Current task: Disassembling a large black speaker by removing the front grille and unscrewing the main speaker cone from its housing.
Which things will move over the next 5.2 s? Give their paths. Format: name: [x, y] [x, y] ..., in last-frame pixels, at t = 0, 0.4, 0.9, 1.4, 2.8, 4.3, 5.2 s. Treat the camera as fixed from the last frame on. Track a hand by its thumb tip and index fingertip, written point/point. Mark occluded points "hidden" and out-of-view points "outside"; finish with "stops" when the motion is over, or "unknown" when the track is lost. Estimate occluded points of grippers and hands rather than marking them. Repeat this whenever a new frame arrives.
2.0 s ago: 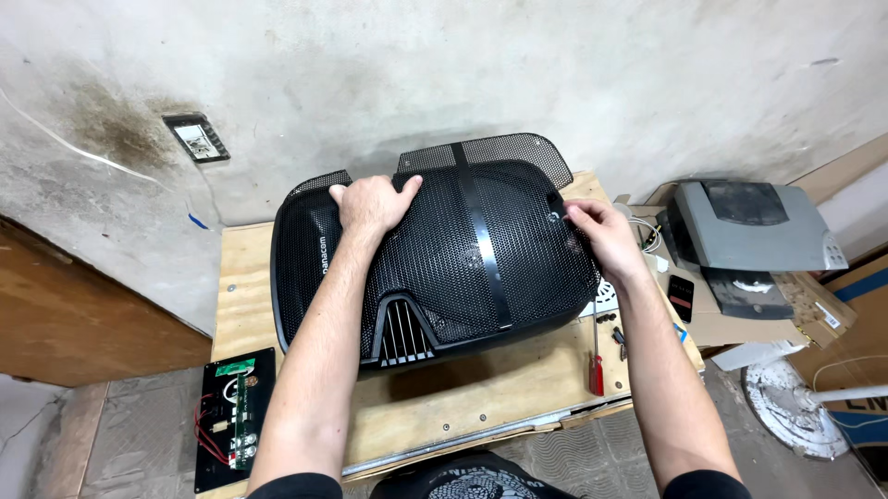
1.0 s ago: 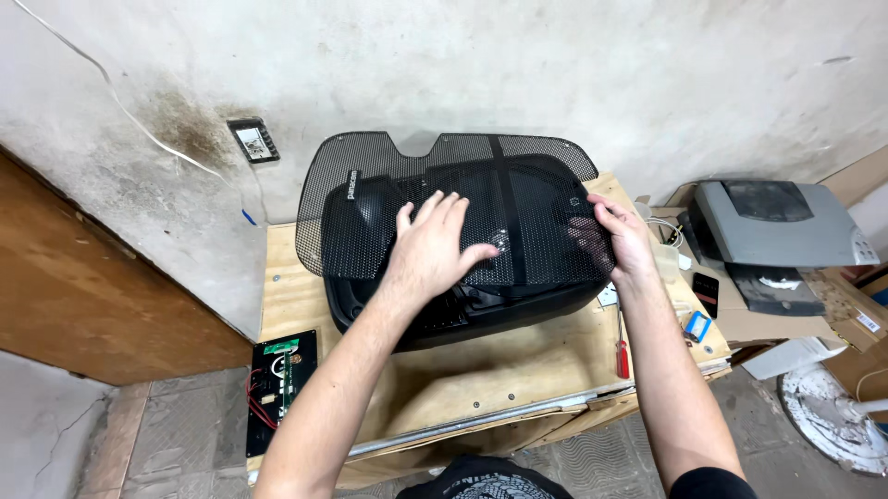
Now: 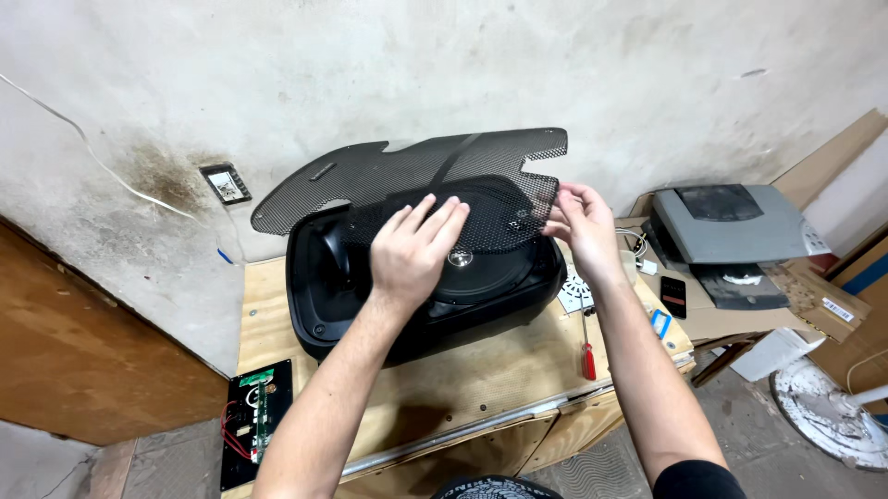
black mesh speaker grille: [416, 187] [432, 185] [434, 176] [440, 145] [428, 162] [413, 163] [414, 157]
left hand: [454, 223]/[469, 207] [431, 218]/[465, 209] [375, 200]/[404, 187] [373, 165]/[371, 163] [373, 166]/[364, 168] [353, 181]/[347, 180] [357, 178]/[341, 161]
right hand: [570, 189]/[557, 178] [541, 163]/[571, 133] [534, 128]/[539, 126] [523, 116]/[525, 115] [490, 123]/[497, 121] [476, 152]/[479, 148] [472, 153]/[480, 137]

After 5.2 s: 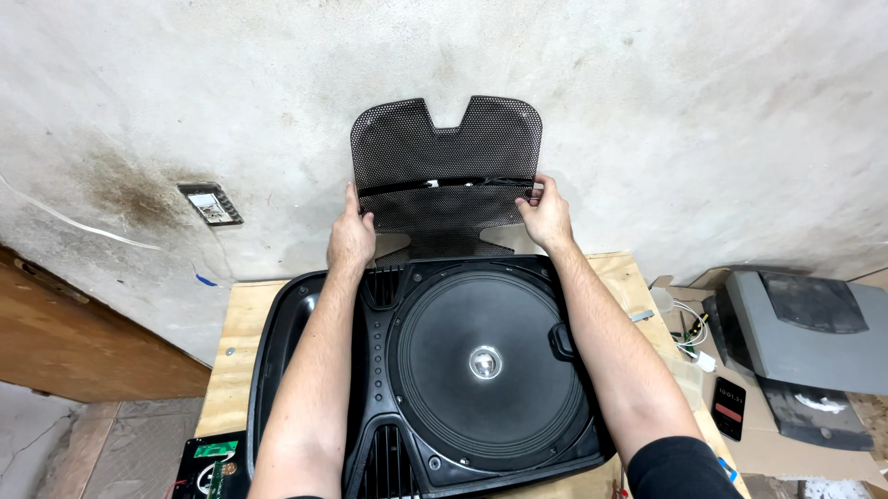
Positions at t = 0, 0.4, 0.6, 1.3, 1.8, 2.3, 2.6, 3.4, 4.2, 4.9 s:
large black speaker: [433, 371] [433, 371] [433, 371] [434, 373] [435, 383] [429, 391] [425, 387] [432, 383] [433, 409] [433, 440]
left hand: [367, 215]/[351, 189] [368, 213]/[347, 195] [383, 216]/[368, 217] [365, 342]/[353, 323] [312, 403]/[301, 381] [262, 455]/[244, 395] [261, 463]/[240, 401] [254, 451]/[239, 412] [243, 469]/[234, 431] outside/[222, 474]
right hand: [519, 201]/[534, 181] [529, 196]/[545, 179] [536, 197]/[548, 189] [557, 292]/[564, 279] [587, 375]/[594, 334] [607, 386]/[614, 352] [613, 406]/[616, 375] [611, 399]/[609, 373] [620, 420]/[620, 396] [633, 455]/[630, 427]

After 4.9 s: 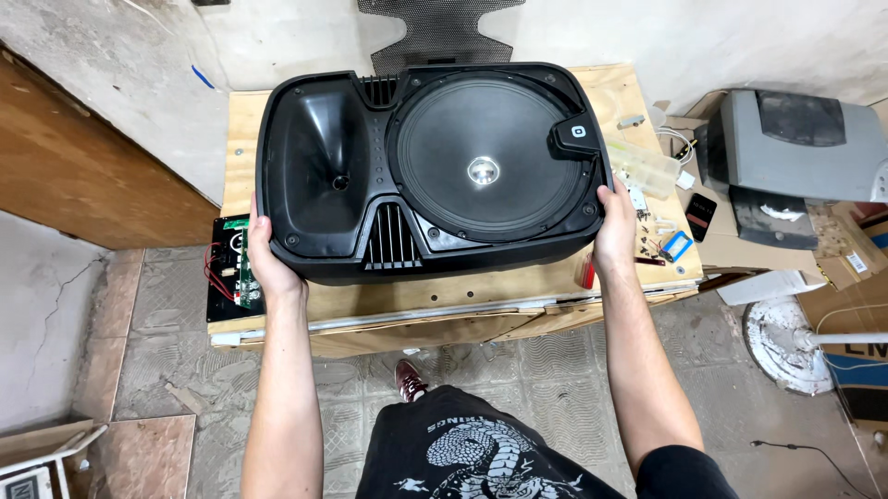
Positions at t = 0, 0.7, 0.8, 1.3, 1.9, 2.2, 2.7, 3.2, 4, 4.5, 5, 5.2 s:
red-handled screwdriver: [590, 268] [590, 268] [590, 268] [589, 254] [596, 244] [632, 223] [615, 179] [533, 173] [464, 157] [459, 155] [471, 176] [462, 189]
left hand: [264, 218]/[254, 194] [467, 197]/[462, 180] [475, 202]/[467, 184] [463, 215]/[456, 202] [465, 212]/[457, 199] [467, 209]/[459, 198] [442, 176]/[430, 142] [453, 199]/[464, 193] [460, 228]/[459, 226] [461, 229]/[458, 228] [462, 235]/[460, 227] [463, 228]/[466, 220]
right hand: [604, 191]/[605, 174] [622, 234]/[617, 233] [615, 244]/[611, 243] [577, 260]/[588, 261] [586, 256]/[597, 247] [625, 239]/[635, 223] [625, 194]/[631, 172] [545, 172]/[566, 130] [477, 106]/[461, 76] [466, 119]/[443, 90] [483, 123]/[464, 132] [478, 119]/[467, 146]

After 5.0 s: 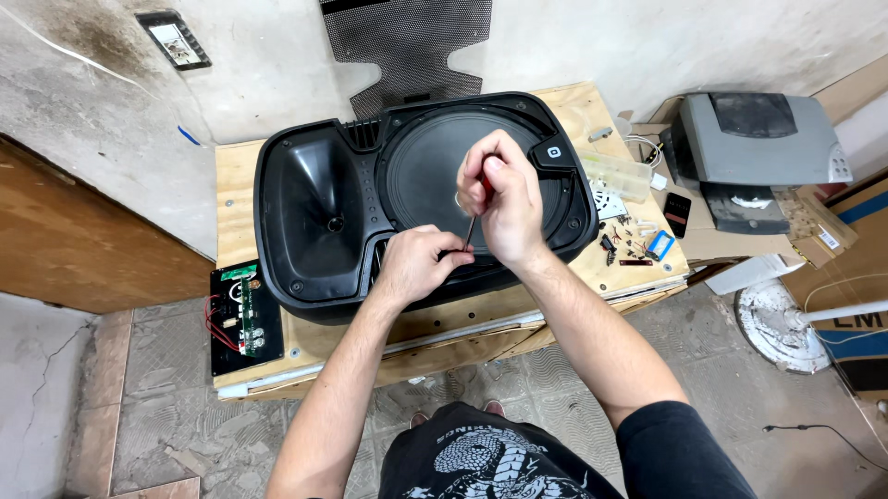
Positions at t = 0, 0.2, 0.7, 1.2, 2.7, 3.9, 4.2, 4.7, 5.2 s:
red-handled screwdriver: [480, 205] [474, 217] [476, 206] [471, 239] [478, 207] [470, 206] [472, 220] [467, 211] [471, 198]
right hand: [485, 157]/[468, 166] [481, 154]/[472, 179] [482, 143]/[462, 149] [468, 175]/[482, 201] [490, 171]/[448, 156] [490, 148]/[461, 163] [474, 146]/[488, 177] [463, 153]/[469, 188] [453, 160]/[459, 133]

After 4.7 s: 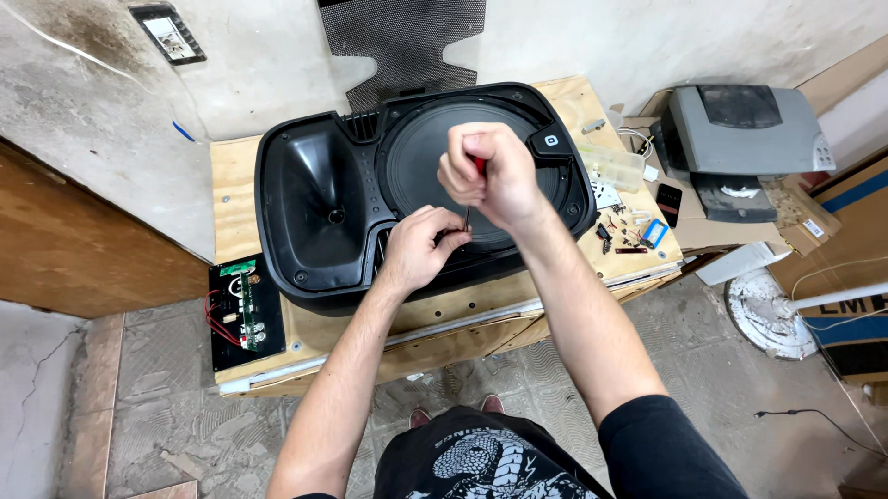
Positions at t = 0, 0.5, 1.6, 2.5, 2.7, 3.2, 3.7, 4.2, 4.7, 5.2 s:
left hand: [470, 235]/[465, 230] [470, 234]/[463, 232] [469, 237]/[463, 233] [471, 237]/[463, 233] [471, 237]/[464, 234] [469, 233]/[471, 228] [470, 234]/[466, 231] [469, 236]/[451, 235] [461, 221]/[457, 218] [453, 146]/[464, 104]
right hand: [467, 134]/[473, 169] [457, 142]/[463, 115] [467, 130]/[456, 144] [471, 141]/[459, 101] [465, 146]/[448, 123] [476, 133]/[459, 109] [456, 139]/[447, 120] [488, 126]/[447, 119] [485, 124]/[432, 155] [464, 216]/[460, 223]

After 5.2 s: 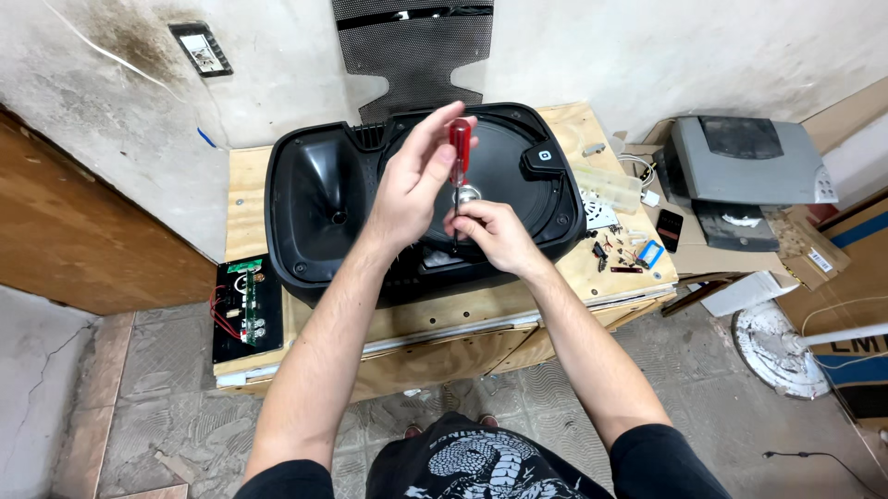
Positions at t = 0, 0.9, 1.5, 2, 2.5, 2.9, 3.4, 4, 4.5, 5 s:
red-handled screwdriver: [458, 180] [457, 176] [465, 176] [461, 184] [455, 185] [453, 189] [457, 188] [449, 189] [409, 168] [404, 169]
left hand: [442, 147]/[454, 111] [474, 149]/[466, 116] [491, 151]/[488, 108] [494, 148]/[479, 123] [484, 150]/[473, 124] [468, 148]/[471, 119] [483, 156]/[477, 116] [470, 162]/[445, 106] [428, 151]/[398, 113] [386, 159]/[364, 160]
right hand: [456, 218]/[452, 224] [455, 239]/[448, 235] [456, 241]/[452, 236] [454, 246]/[450, 241] [456, 250]/[468, 249] [459, 254]/[468, 251] [467, 255]/[468, 250] [464, 255]/[469, 251] [463, 256]/[461, 251] [498, 222]/[489, 222]

